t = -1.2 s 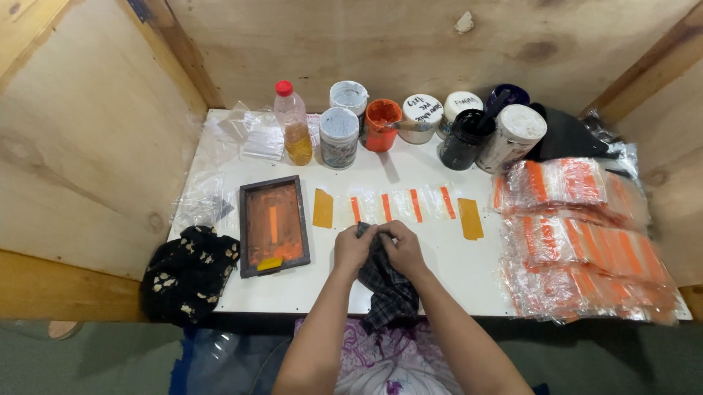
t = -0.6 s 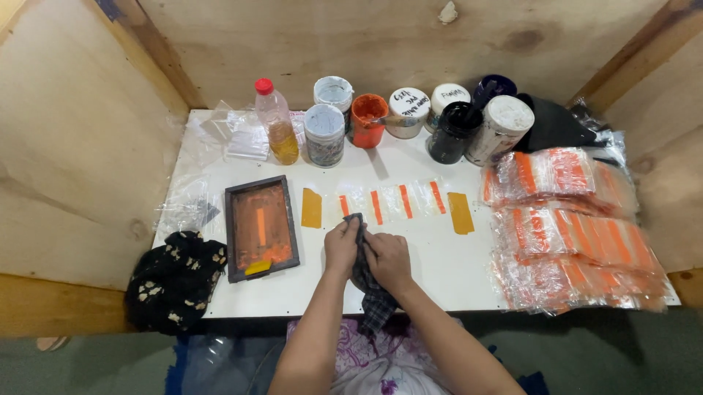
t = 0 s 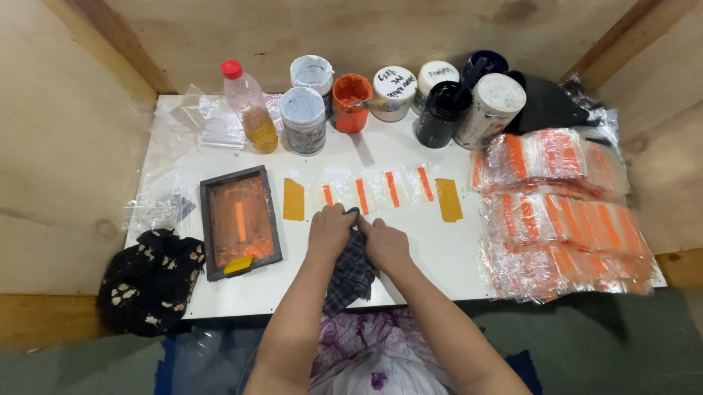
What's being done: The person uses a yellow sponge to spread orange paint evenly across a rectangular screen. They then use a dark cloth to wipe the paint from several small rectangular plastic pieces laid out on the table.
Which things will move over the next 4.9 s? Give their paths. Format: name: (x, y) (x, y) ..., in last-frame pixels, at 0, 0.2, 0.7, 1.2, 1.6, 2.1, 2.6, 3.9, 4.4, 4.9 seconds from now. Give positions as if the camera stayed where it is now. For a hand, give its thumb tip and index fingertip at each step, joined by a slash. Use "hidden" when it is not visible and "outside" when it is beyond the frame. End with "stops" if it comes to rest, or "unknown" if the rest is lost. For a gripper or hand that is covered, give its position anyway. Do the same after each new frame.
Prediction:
dark plaid cloth: (349, 269) (349, 267) (354, 258) (355, 243) (351, 241) (384, 257) (375, 275) stops
left hand: (348, 218)/(354, 222) (349, 216)/(352, 221) (352, 210)/(353, 212) (350, 197)/(347, 202) (332, 194)/(334, 186) (373, 232)/(373, 220) (330, 224)/(313, 208) (314, 219)/(304, 205) (309, 215)/(303, 202) (316, 194)/(305, 182)
right hand: (370, 236)/(359, 222) (370, 233)/(360, 222) (370, 235)/(362, 225) (372, 239)/(363, 222) (371, 239)/(363, 220) (396, 234)/(392, 226) (391, 206)/(403, 180) (425, 199)/(423, 187) (426, 161)/(431, 153) (427, 164)/(414, 157)

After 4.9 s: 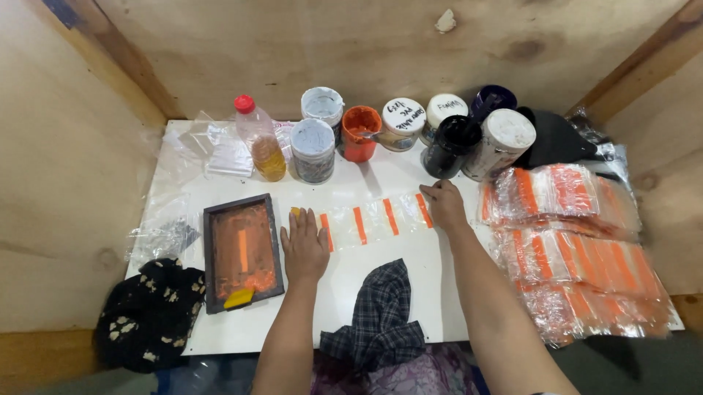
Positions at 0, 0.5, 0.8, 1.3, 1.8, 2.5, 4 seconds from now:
clear plastic strip with four orange stripes: (376, 221) (376, 222) (374, 220) (375, 219) (373, 219) (408, 237) (553, 248)
left hand: (324, 228)/(312, 213) (317, 236)/(313, 217) (315, 237)/(309, 219) (309, 235)/(304, 224) (314, 248)/(309, 247) (345, 256)/(341, 255) (503, 271)/(481, 255)
right hand: (435, 195)/(421, 187) (436, 196)/(422, 193) (433, 195)/(422, 194) (439, 192)/(437, 190) (433, 208)/(435, 206) (479, 220)/(479, 217) (632, 246)/(630, 238)

